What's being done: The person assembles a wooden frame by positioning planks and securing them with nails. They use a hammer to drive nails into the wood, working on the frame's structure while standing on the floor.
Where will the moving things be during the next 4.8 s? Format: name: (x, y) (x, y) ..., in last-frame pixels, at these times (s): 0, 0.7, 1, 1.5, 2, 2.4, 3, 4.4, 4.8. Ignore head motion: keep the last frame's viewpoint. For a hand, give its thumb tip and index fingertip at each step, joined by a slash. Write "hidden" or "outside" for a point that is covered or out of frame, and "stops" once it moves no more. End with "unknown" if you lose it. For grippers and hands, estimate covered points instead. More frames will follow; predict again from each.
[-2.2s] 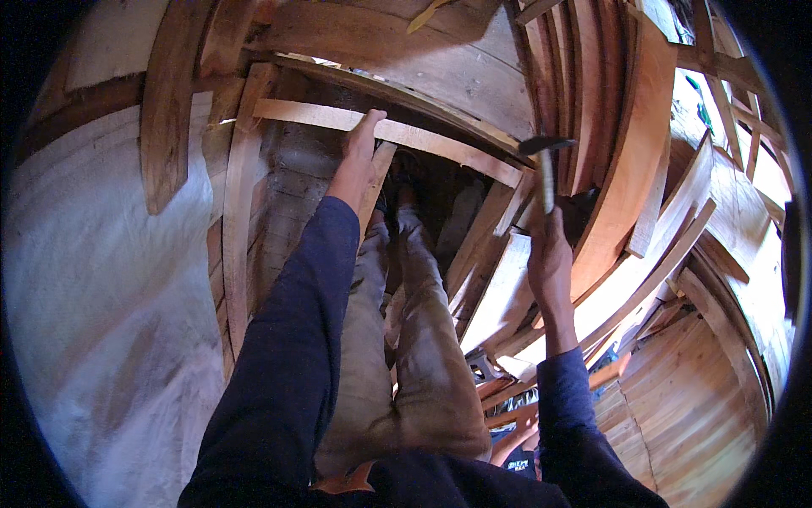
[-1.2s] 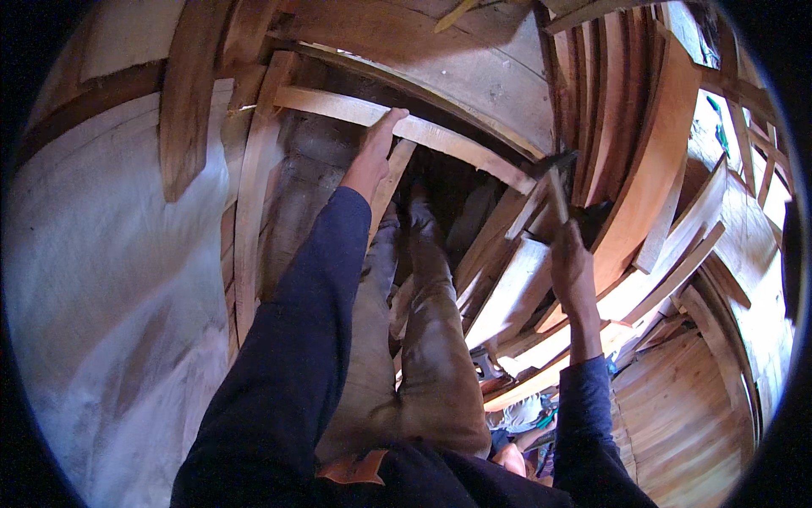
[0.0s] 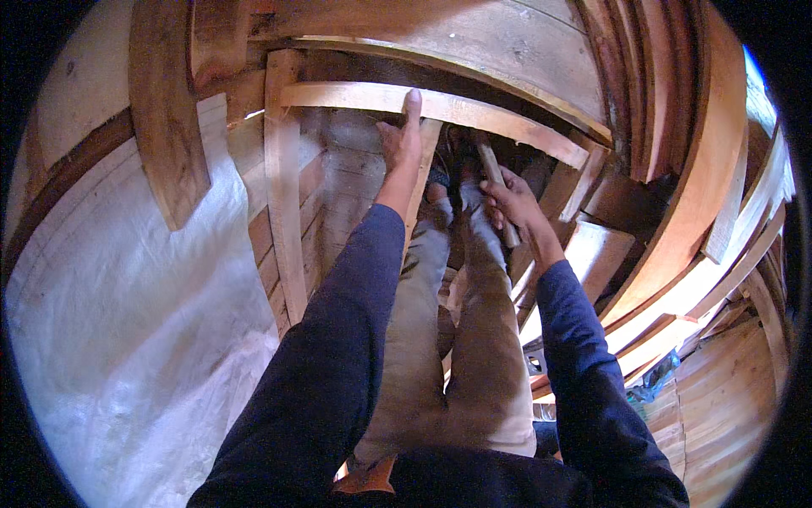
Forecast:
hammer with wooden handle: (491, 169) (495, 165) (486, 162) (519, 220) (524, 194) (534, 126) (510, 58) (500, 53) (497, 57)
metal nail: hidden hidden hidden hidden (411, 66) (438, 62) (445, 63) (445, 66) (444, 75)
left hand: (413, 96)/(375, 125) (409, 100)/(401, 133) (418, 101)/(407, 129) (379, 125)/(392, 127) (443, 71)/(438, 83) (450, 70)/(434, 86) (454, 69)/(439, 84) (455, 77)/(444, 92) (454, 79)/(441, 93)
right hand: (482, 185)/(481, 180) (486, 178)/(483, 167) (494, 197)/(492, 183) (526, 271)/(524, 258) (525, 266)/(525, 249) (539, 213)/(555, 180) (537, 142)/(547, 102) (534, 135)/(544, 97) (542, 131)/(552, 94)

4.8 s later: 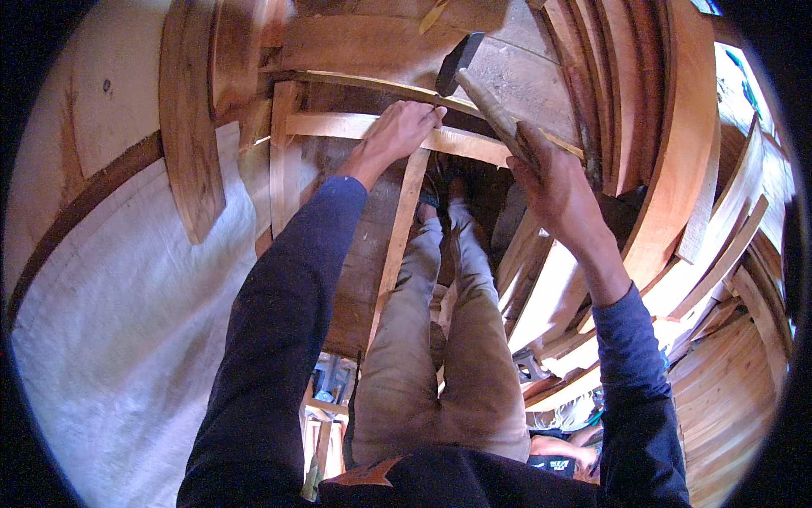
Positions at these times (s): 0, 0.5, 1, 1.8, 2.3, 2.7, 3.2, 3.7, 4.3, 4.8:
hammer with wooden handle: (481, 94) (498, 88) (513, 63) (484, 105) (538, 203) (558, 193) (483, 95) (494, 114) (523, 41) (502, 115)
left hand: (445, 110)/(432, 122) (436, 109)/(432, 115) (435, 110)/(432, 112) (434, 114)/(432, 116) (368, 142)/(376, 149) (389, 114)/(397, 118) (387, 112)/(403, 114) (397, 110)/(405, 112) (392, 118)/(400, 120) (400, 112)/(399, 116)
right hand: (518, 158)/(528, 124) (527, 161)/(535, 128) (534, 148)/(543, 116) (514, 166)/(524, 131) (538, 264)/(551, 241) (552, 257)/(566, 233) (507, 172)/(514, 134) (515, 178)/(522, 147) (534, 136)/(554, 91) (516, 189)/(529, 152)

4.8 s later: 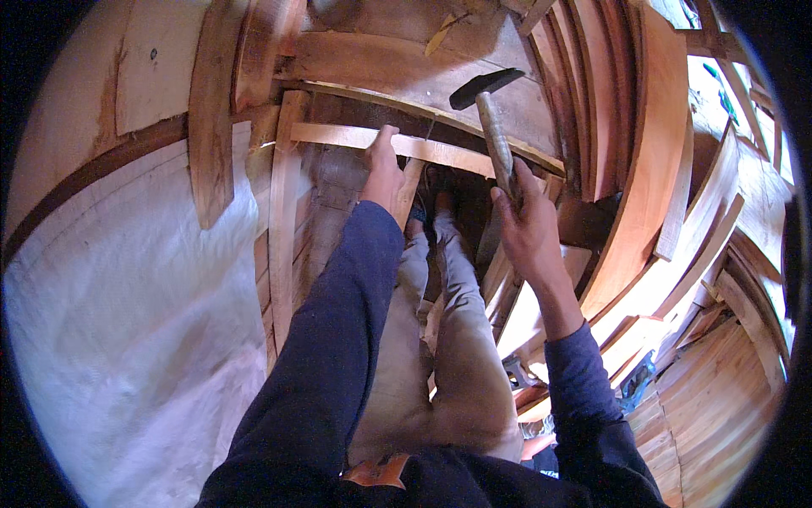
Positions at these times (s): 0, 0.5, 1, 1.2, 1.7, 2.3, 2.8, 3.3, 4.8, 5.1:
hammer with wooden handle: (491, 124) (492, 127) (474, 224) (483, 210) (481, 208) (485, 205) (477, 208) (482, 232) (324, 195) (306, 189)
pale wooden crossbar: (424, 149) (424, 148) (429, 146) (425, 145) (430, 145) (431, 146) (425, 145) (420, 146) (412, 142) (404, 144)
left hand: (396, 125)/(395, 129) (395, 126)/(397, 126) (384, 123)/(386, 127) (376, 117)/(377, 120) (381, 120)/(383, 126) (388, 124)/(388, 129) (382, 123)/(383, 127) (384, 126)/(389, 131) (411, 143)/(414, 139) (408, 147)/(406, 140)
right hand: (503, 189)/(515, 157) (495, 197)/(510, 171) (454, 241)/(456, 239) (457, 232)/(464, 234) (462, 223)/(466, 220) (465, 227)/(470, 226) (458, 222)/(461, 221) (476, 272)/(477, 269) (303, 217)/(308, 218) (298, 222)/(303, 224)

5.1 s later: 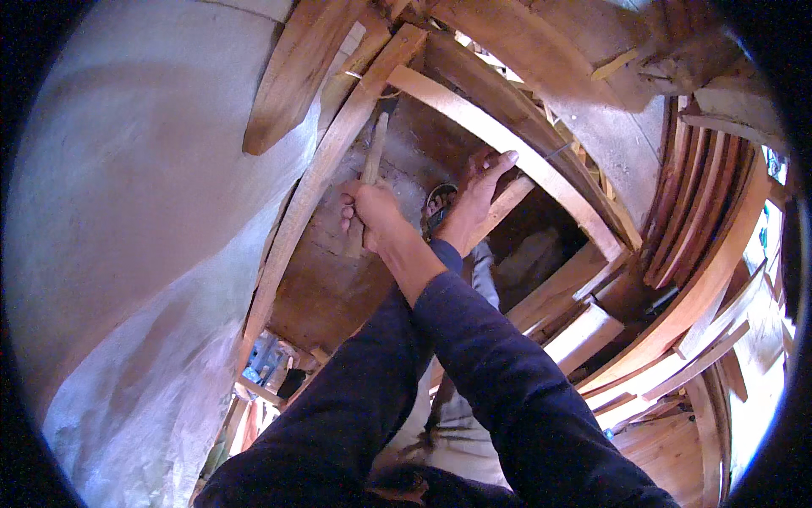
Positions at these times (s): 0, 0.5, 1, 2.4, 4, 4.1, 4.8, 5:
hammer with wooden handle: (376, 150) (386, 145) (397, 138) (530, 241) (514, 236) (515, 231) (557, 287) (654, 263)
left hand: (520, 161)/(512, 150) (519, 161)/(509, 149) (516, 157)/(508, 154) (507, 135)/(500, 140) (506, 144)/(496, 146) (509, 145)/(498, 145) (530, 140)/(514, 144) (529, 143)/(512, 144)
right hand: (349, 184)/(355, 188) (354, 170)/(361, 176) (360, 158)/(360, 163) (506, 253)/(509, 249) (499, 267)/(499, 259) (499, 264)/(498, 256) (543, 337)/(556, 318) (622, 322)/(647, 300)

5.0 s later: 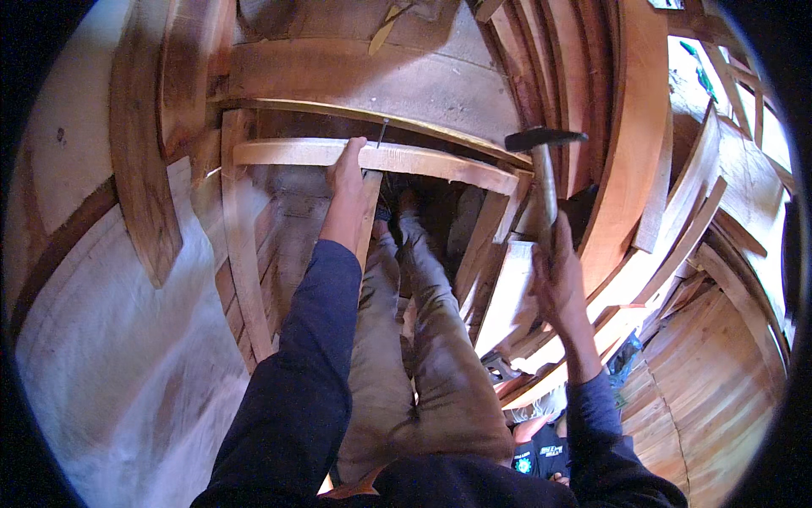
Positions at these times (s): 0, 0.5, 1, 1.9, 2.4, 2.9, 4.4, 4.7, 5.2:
hammer with wooden handle: (544, 173) (540, 166) (535, 177) (459, 145) (427, 135) (427, 123) (422, 131) (456, 92) (439, 121)
right hand: (536, 248)/(556, 212) (560, 235)/(565, 193) (565, 232)/(564, 196) (479, 233)/(491, 185) (461, 221)/(468, 162) (457, 207)/(463, 154) (474, 191)/(486, 136) (471, 185)/(485, 131) (475, 194)/(480, 142)

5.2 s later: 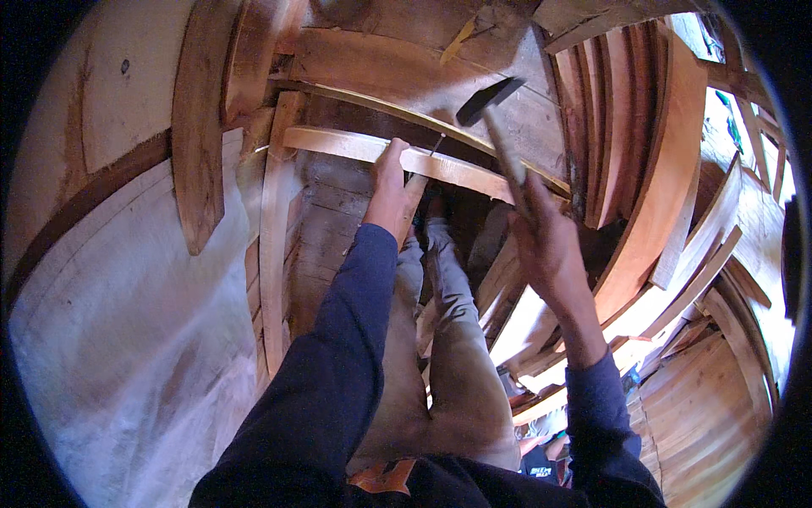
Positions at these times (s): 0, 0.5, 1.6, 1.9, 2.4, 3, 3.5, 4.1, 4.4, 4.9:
hammer with wooden handle: (499, 136) (536, 92) (539, 92) (490, 144) (540, 88) (490, 146) (517, 145) (527, 199) (522, 187) (519, 203)
left hand: (402, 136)/(409, 141) (400, 137)/(403, 141) (398, 139)/(403, 140) (402, 140)/(406, 142) (401, 141)/(402, 142) (407, 139)/(409, 143) (402, 136)/(405, 138) (383, 137)/(378, 138) (390, 140)/(374, 139) (321, 163)/(359, 153)
right hand: (522, 209)/(533, 161) (527, 191)/(548, 142) (537, 186)/(556, 139) (520, 209)/(529, 160) (523, 195)/(545, 148) (507, 212)/(524, 167) (518, 229)/(541, 183) (523, 273)/(540, 242) (515, 263)/(531, 232) (510, 275)/(529, 245)

